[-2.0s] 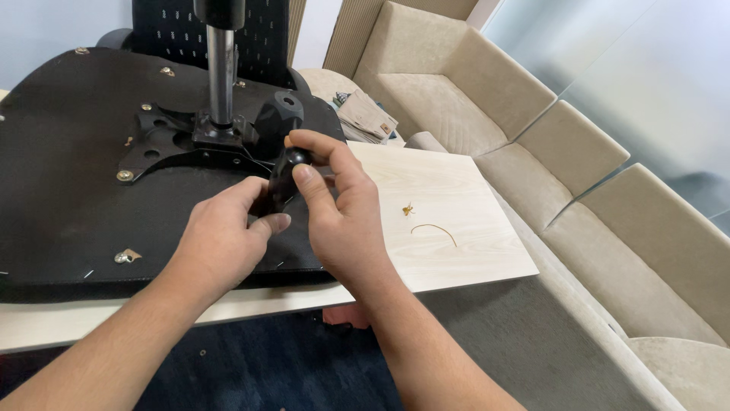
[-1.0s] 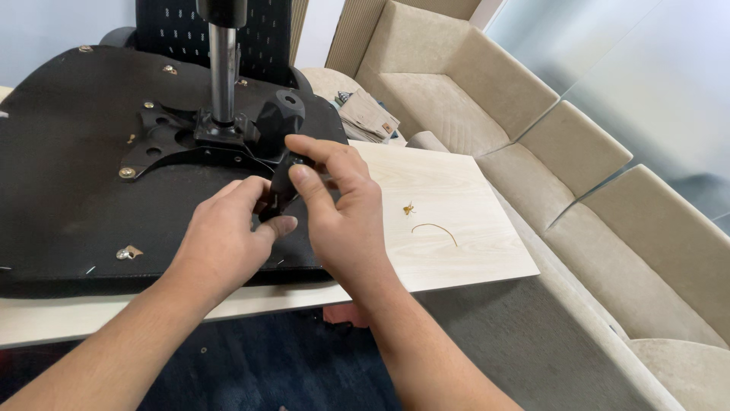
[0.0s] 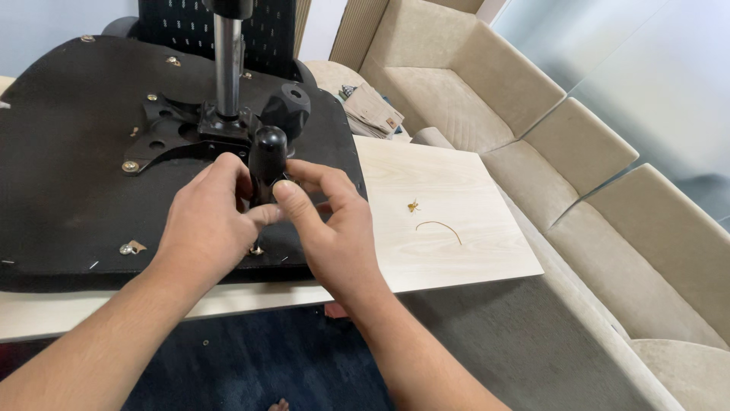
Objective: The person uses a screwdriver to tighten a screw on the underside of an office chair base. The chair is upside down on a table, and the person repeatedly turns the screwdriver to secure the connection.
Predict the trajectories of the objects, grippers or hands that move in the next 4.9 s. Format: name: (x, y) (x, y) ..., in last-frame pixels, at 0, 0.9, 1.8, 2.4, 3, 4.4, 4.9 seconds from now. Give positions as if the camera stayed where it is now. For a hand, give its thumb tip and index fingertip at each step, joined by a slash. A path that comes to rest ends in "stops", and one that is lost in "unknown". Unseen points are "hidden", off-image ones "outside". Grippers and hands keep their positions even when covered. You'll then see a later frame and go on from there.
black-handled screwdriver: (267, 167) (285, 187) (280, 187) (280, 191) (280, 188) (282, 176) (285, 175)
left hand: (283, 213)/(247, 196) (299, 222)/(272, 209) (296, 219)/(268, 215) (299, 225)/(273, 215) (289, 219)/(277, 204) stops
right hand: (283, 189)/(284, 168) (286, 157)/(282, 136) (282, 162)/(285, 137) (282, 166)/(284, 141) (288, 164)/(288, 144) (297, 162)/(289, 137) (301, 156)/(292, 131)

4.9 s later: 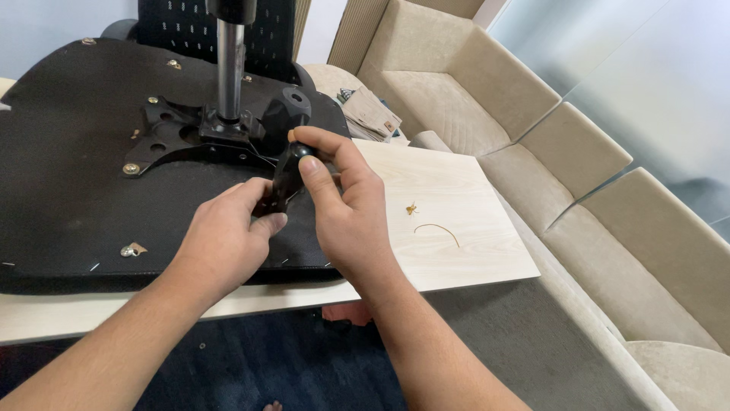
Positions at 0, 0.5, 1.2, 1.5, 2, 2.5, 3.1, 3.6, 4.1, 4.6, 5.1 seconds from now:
left hand: (286, 217)/(281, 202) (288, 215)/(279, 202) (293, 227)/(263, 215) (289, 219)/(276, 198) (288, 213)/(278, 200) (294, 218)/(264, 200) (293, 218)/(266, 206) (283, 216)/(269, 203) (299, 215)/(285, 208) (295, 222)/(275, 210) (292, 223)/(265, 210)
right hand: (303, 157)/(294, 133) (300, 160)/(291, 132) (280, 169)/(282, 145) (284, 163)/(284, 135) (283, 164)/(287, 135) (275, 170)/(279, 137) (269, 162)/(266, 129) (270, 168)/(269, 131) (281, 176)/(274, 145) (296, 166)/(283, 145) (290, 171)/(274, 148)

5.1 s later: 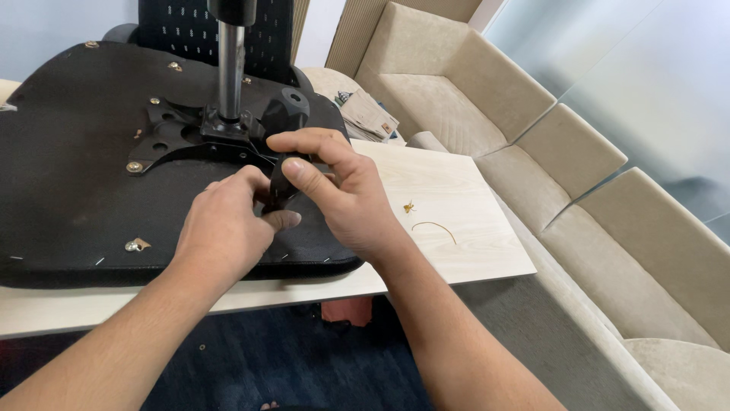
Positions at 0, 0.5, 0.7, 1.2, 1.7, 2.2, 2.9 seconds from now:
left hand: (293, 220)/(266, 208) (292, 219)/(271, 205) (291, 211)/(282, 192) (301, 215)/(284, 193) (313, 214)/(285, 200) (311, 213)/(289, 206) (299, 219)/(291, 211)
right hand: (291, 168)/(276, 146) (294, 168)/(286, 148) (301, 162)/(289, 138) (288, 165)/(278, 142) (285, 154)/(275, 137) (297, 158)/(289, 134) (294, 163)/(289, 137)

